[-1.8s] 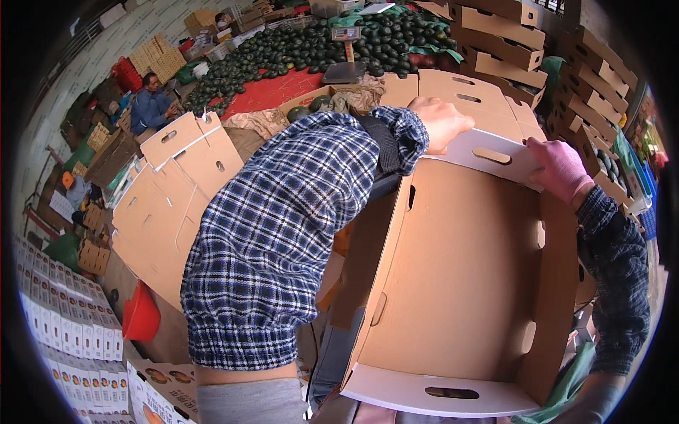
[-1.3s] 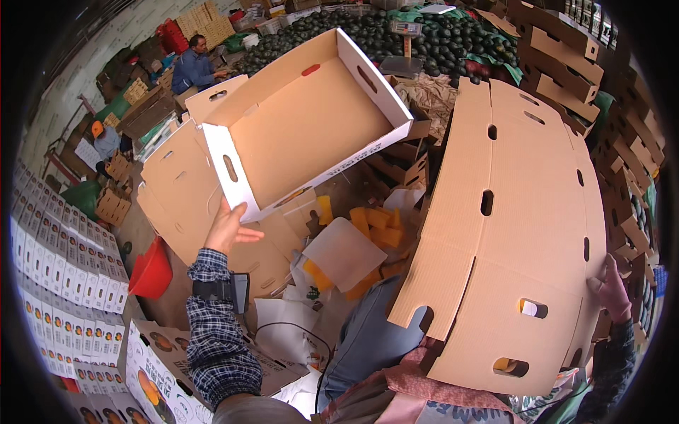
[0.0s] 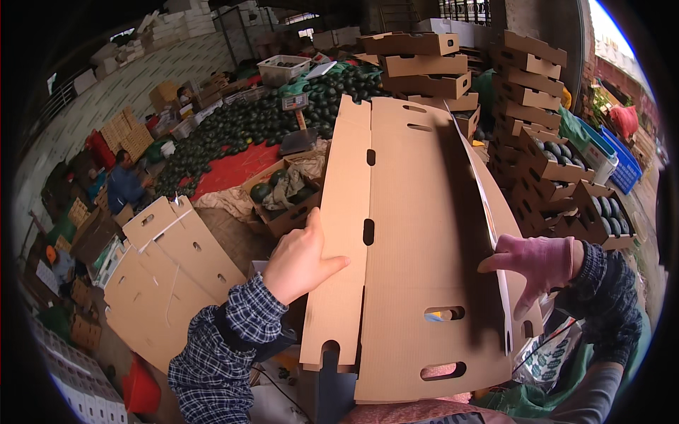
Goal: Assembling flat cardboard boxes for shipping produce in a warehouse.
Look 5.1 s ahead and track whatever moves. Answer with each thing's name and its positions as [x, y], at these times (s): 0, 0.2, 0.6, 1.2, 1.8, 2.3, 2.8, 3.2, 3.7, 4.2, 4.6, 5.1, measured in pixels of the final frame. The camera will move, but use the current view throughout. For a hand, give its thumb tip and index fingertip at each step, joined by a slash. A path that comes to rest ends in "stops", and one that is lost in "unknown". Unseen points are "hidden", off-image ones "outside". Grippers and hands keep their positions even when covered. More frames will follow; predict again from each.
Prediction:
white and brown cardboard produce box: [419, 244] [441, 249] [437, 254] [406, 236] [395, 273] [422, 271] [419, 274] [426, 296] [211, 246] [243, 303] stops
white and brown cardboard produce box: hidden [293, 258] [293, 258] [293, 258] [293, 258] [293, 258] [293, 258] [293, 258] [411, 247] [412, 250] [414, 247] [408, 247]
left hand: [347, 256]/[319, 215] [370, 278]/[361, 230] [348, 298]/[328, 292] [361, 350]/[363, 323] [363, 381]/[354, 362] [346, 169]/[351, 176] [358, 185]/[357, 166] [381, 216]/[386, 190] [209, 326]/[204, 314] [271, 290]/[261, 288] [351, 309]/[327, 257] [340, 299]/[322, 281]
right hand: [512, 314]/[489, 265] [556, 235]/[553, 233] [540, 302]/[544, 296] [527, 319]/[518, 321] [495, 365]/[485, 340] [487, 170]/[469, 168] [506, 174]/[488, 161] [476, 209]/[470, 184] [522, 248]/[528, 215] [506, 266]/[519, 248] [512, 270]/[527, 226] [529, 300]/[517, 271]

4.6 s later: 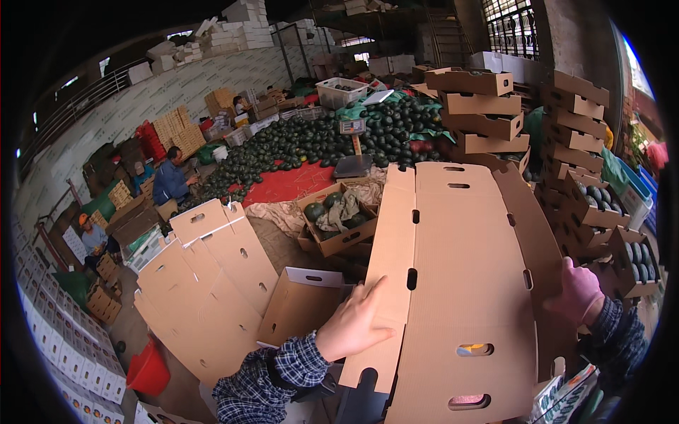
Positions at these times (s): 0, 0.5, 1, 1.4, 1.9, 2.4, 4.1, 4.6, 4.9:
white and brown cardboard produce box: [467, 281] [463, 283] [475, 252] [457, 286] [456, 300] [497, 290] [272, 313] [309, 309] [309, 309]
white and brown cardboard produce box: hidden [379, 271] [379, 271] [379, 271] [379, 271] hidden [450, 282] [472, 282] [468, 281]
left hand: [398, 332]/[383, 281] [392, 322]/[377, 303] outside/[394, 402] [407, 338]/[406, 298] [405, 391]/[403, 373] [402, 203]/[413, 205] [289, 332]/[273, 330] [392, 316]/[380, 280] [417, 310]/[396, 251]
right hand: [548, 311]/[567, 269] [560, 339]/[553, 311] [538, 396]/[544, 380] [545, 352]/[553, 331] [513, 397]/[498, 381] [518, 216]/[508, 214] [543, 301]/[563, 271] [542, 304]/[566, 263] [529, 365]/[517, 322]

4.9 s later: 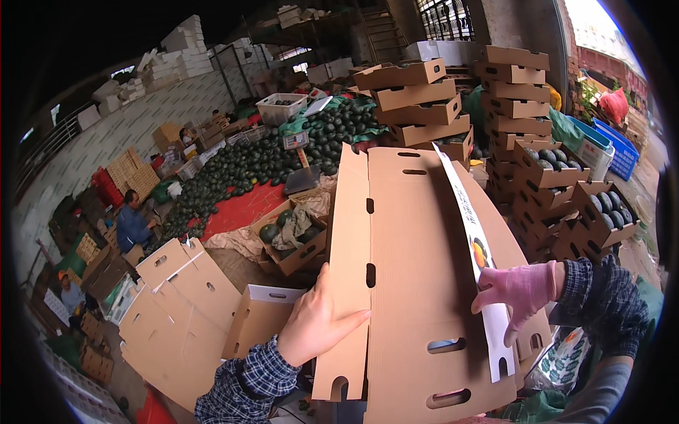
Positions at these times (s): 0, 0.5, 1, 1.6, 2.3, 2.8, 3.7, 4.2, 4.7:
white and brown cardboard produce box: [419, 276] [429, 284] [416, 272] [420, 294] [425, 302] [427, 321] [242, 293] [222, 337] [222, 337]
white and brown cardboard produce box: [515, 244] [515, 244] [515, 244] [515, 244] [515, 244] [515, 244] [424, 279] [421, 282] [406, 279]
left hand: [370, 315]/[338, 263] [369, 364]/[343, 368] [358, 353]/[349, 328] [380, 393]/[373, 380] [349, 210]/[364, 216] [373, 254]/[371, 235] [210, 358]/[205, 346] [353, 329]/[321, 302] [360, 335]/[344, 297]
right hand: [502, 341]/[479, 304] [532, 344]/[545, 328] [524, 349]/[512, 341] [489, 395]/[473, 378] [482, 201]/[463, 197] [487, 241]/[475, 220] [526, 272]/[533, 251] [507, 294]/[530, 267] [505, 357]/[483, 309]

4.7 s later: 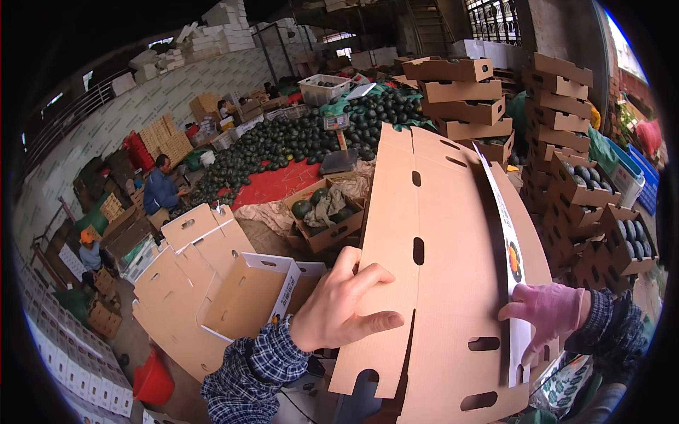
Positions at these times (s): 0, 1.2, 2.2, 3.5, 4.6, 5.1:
white and brown cardboard produce box: [446, 265] [451, 254] [443, 294] [453, 315] [224, 301] [224, 301]
white and brown cardboard produce box: [525, 238] [525, 238] [525, 238] [525, 238] [452, 275] [413, 282]
left hand: [395, 314]/[380, 275] [393, 307]/[398, 279] [372, 193]/[381, 199] [411, 234]/[408, 219] [378, 311]/[362, 280] [394, 353]/[407, 310]
right hand: [521, 362]/[508, 311] [529, 311]/[527, 295] [507, 191]/[482, 198] [490, 235]/[487, 207] [528, 295]/[551, 269] [527, 363]/[505, 309]

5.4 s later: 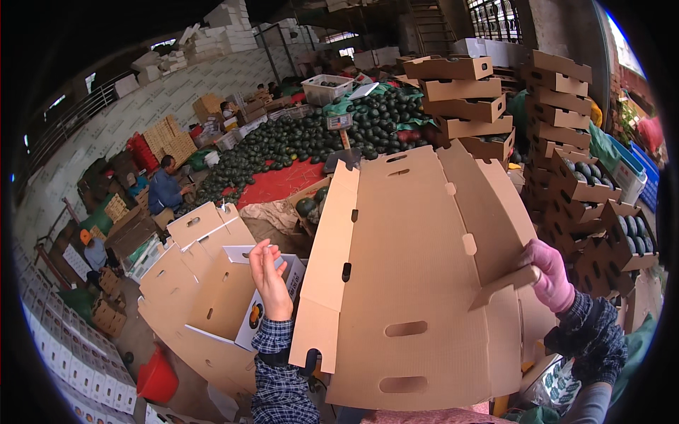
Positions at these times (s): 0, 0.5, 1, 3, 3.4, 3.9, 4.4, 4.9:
white and brown cardboard produce box: [414, 270] [406, 299] [421, 299] [439, 295] [445, 293] [450, 294] [446, 311] [451, 311]
left hand: [269, 250]/[272, 241] [299, 302]/[304, 291] [333, 406]/[349, 393] [398, 310]/[406, 289] [380, 197]/[386, 202] [392, 211]/[394, 201] [405, 250]/[404, 216] [414, 251]/[423, 216]
right hand: [528, 280]/[521, 269] [557, 235]/[548, 246] [514, 420]/[506, 392] [542, 284]/[502, 263] [509, 191]/[489, 184] [525, 199]/[504, 190] [493, 242]/[493, 207] [493, 246]/[487, 210]

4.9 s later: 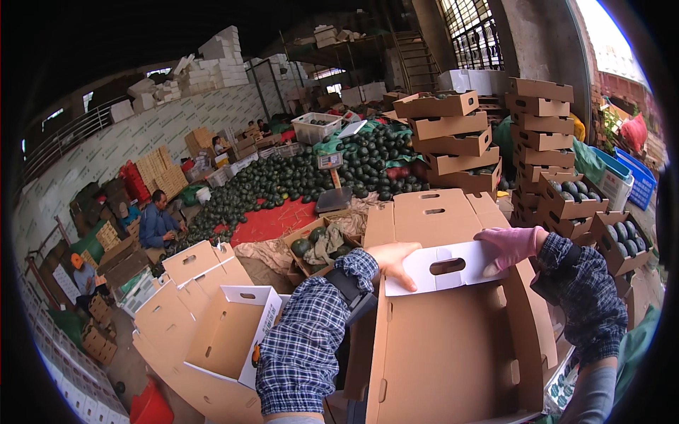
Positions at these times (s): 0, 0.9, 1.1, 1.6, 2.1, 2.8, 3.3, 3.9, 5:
white and brown cardboard produce box: [451, 339] [452, 342] [451, 342] [452, 335] [455, 338] [218, 317] [239, 315] stops
white and brown cardboard produce box: [435, 217] [435, 217] [435, 217] [435, 217] [435, 217] [455, 288] [457, 293] [465, 294] [463, 301]
left hand: [412, 287]/[418, 253] [423, 247]/[421, 252] [422, 247]/[419, 252] [426, 276]/[427, 257] [406, 269]/[415, 251] [199, 346]/[178, 329] [379, 339]/[359, 323] [365, 319]/[355, 301] outside/[393, 403]
right hand: [487, 275]/[479, 242] [456, 309]/[453, 271] [450, 307]/[450, 268] [471, 332]/[459, 304] [481, 255]/[478, 244] [519, 303]/[534, 268] [512, 313]/[529, 267] [540, 309]/[540, 289] [540, 401]/[530, 375]

